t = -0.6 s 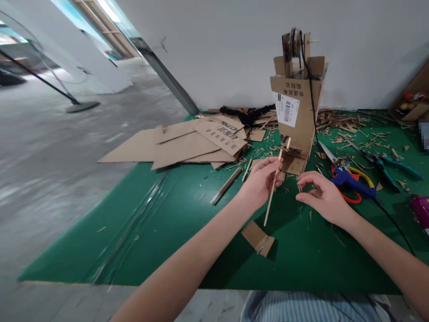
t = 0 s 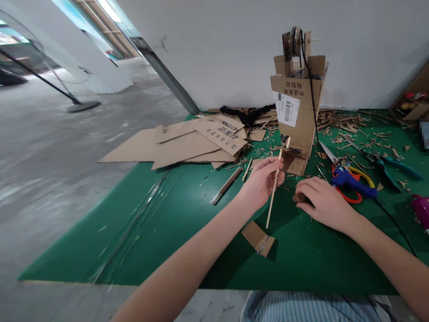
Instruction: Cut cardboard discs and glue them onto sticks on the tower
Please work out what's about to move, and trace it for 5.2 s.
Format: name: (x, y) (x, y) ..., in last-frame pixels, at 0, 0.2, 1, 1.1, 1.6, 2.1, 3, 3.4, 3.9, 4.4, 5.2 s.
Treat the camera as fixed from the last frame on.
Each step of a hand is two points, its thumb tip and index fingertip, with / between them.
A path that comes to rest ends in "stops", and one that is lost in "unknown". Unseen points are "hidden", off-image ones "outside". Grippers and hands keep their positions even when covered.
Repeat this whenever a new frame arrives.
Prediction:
wooden stick with cardboard crank wheel: (276, 181) (276, 180) (281, 177) (279, 175) (277, 166) (280, 166) (266, 150) (273, 153) (269, 153) (271, 155) (287, 163)
small cardboard disc: (299, 197) (301, 195) (302, 187) (302, 188) (306, 201) (306, 200) (311, 186) (309, 186) (310, 187) (309, 188) (304, 186)
left hand: (284, 162)/(279, 162) (283, 160)/(279, 161) (287, 152)/(270, 159) (282, 148)/(265, 158) (273, 143)/(257, 157) (277, 147)/(263, 155) (273, 147)/(262, 148) (283, 152)/(273, 152) (280, 156)/(271, 153) (284, 159)/(277, 156) (300, 172)/(295, 168)
right hand: (298, 204)/(298, 201) (300, 204)/(301, 199) (303, 195)/(295, 187) (305, 197)/(293, 181) (310, 203)/(294, 199) (301, 202)/(297, 195) (306, 191)/(303, 181) (305, 190)/(302, 183) (305, 191)/(303, 186) (303, 193)/(301, 189) (302, 195)/(298, 177)

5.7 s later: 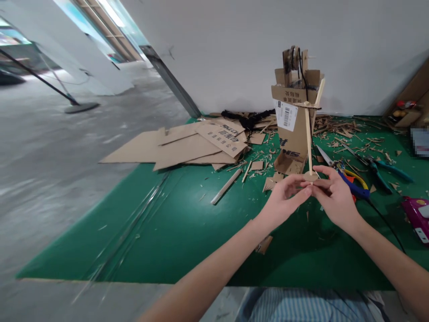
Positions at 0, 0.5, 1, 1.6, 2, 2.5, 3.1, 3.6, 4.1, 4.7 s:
wooden stick with cardboard crank wheel: (309, 139) (294, 150) (285, 160) (284, 164) (286, 165) (287, 159) (286, 159) (286, 159) (287, 158) (283, 152)
small cardboard disc: (311, 177) (299, 180) (287, 168) (282, 157) (279, 149) (281, 143) (281, 143) (281, 143) (283, 143) (280, 134)
blue hot glue gun: (351, 185) (351, 185) (351, 185) (351, 185) (351, 185) (351, 185) (351, 185) (351, 185) (351, 185) (340, 180)
left hand: (313, 190)/(312, 181) (308, 183)/(306, 179) (298, 172)/(296, 168) (288, 159)/(288, 160) (287, 152)/(287, 154) (273, 143)/(274, 131) (269, 141)/(275, 136) (268, 141)/(274, 136) (291, 162)/(291, 159) (289, 155)/(290, 150)
right hand: (305, 186)/(308, 171) (296, 195)/(297, 173) (293, 198)/(296, 180) (292, 199)/(294, 186) (291, 201)/(293, 187) (293, 197)/(295, 187) (292, 199)/(295, 190) (292, 199)/(295, 190) (292, 198)/(295, 191) (353, 187)/(349, 178)

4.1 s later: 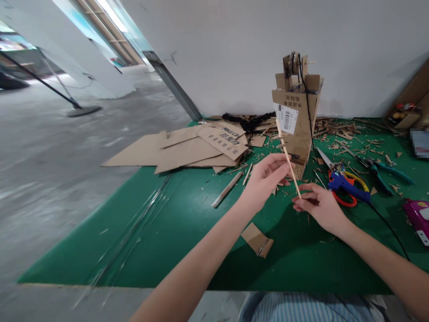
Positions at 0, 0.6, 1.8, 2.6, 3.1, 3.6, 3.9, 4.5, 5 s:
small cardboard disc: (284, 146) (281, 137) (298, 153) stops
blue hot glue gun: (345, 184) (341, 183) (356, 171) stops
left hand: (292, 165)/(293, 162) (290, 158)/(291, 153) (295, 173)/(300, 170) (295, 172)/(299, 171) (295, 173)/(299, 171) (295, 174)/(300, 171) (295, 174)/(299, 172) stops
right hand: (294, 201)/(296, 193) (354, 189)/(350, 180) (336, 178)/(334, 188) (334, 182)/(335, 192) (334, 182)/(337, 192) (335, 181)/(341, 192) (334, 183)/(339, 193) (334, 184)/(337, 193) (335, 183)/(341, 194)

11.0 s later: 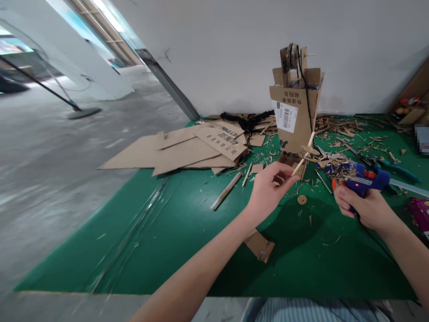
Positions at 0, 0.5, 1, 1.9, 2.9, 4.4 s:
wooden stick with cardboard crank wheel: (299, 165) (299, 166) (296, 165) (289, 161) (298, 174) (296, 174)
small cardboard disc: (304, 158) (304, 159) (302, 157) (294, 150) (306, 157) (305, 156)
blue hot glue gun: (360, 177) (359, 177) (360, 177) (348, 182) (350, 187) (345, 188)
left hand: (295, 176)/(292, 177) (296, 176)/(292, 178) (295, 174)/(291, 176) (289, 169)/(288, 170) (302, 180)/(296, 183) (299, 175)/(299, 180)
right hand: (332, 188)/(340, 196) (332, 188)/(340, 196) (332, 187)/(340, 196) (328, 183)/(333, 183) (329, 186)/(334, 188) (329, 187)/(338, 192)

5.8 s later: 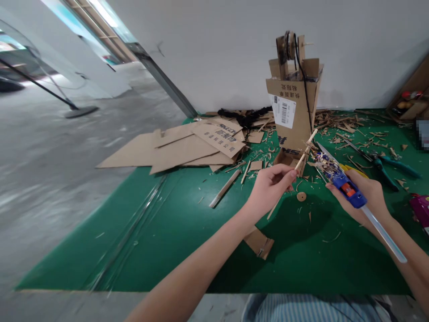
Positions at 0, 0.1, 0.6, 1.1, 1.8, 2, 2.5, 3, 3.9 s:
right hand: (332, 187)/(340, 185) (333, 187)/(340, 185) (335, 186)/(340, 184) (334, 188)/(335, 178) (337, 188)/(337, 183) (337, 189)/(338, 185) (338, 189)/(337, 184) (338, 189)/(337, 184) (342, 193)/(339, 187)

